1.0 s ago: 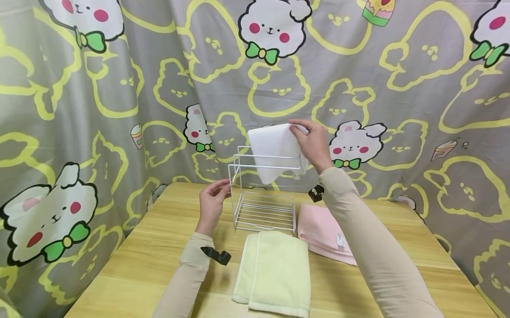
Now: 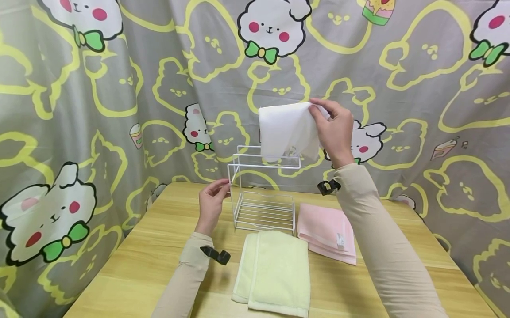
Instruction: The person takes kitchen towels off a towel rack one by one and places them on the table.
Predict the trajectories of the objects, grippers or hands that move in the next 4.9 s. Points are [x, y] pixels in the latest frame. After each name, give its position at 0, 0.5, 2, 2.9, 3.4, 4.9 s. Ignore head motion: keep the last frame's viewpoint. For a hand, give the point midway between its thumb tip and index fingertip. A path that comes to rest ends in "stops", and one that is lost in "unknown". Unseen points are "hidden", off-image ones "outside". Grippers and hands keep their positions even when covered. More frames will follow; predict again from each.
white towel: [289, 131] [305, 131] [355, 206] [348, 266] [336, 287] [339, 280]
right hand: [311, 100] [328, 97] [385, 177] [369, 240] [353, 255] [350, 251]

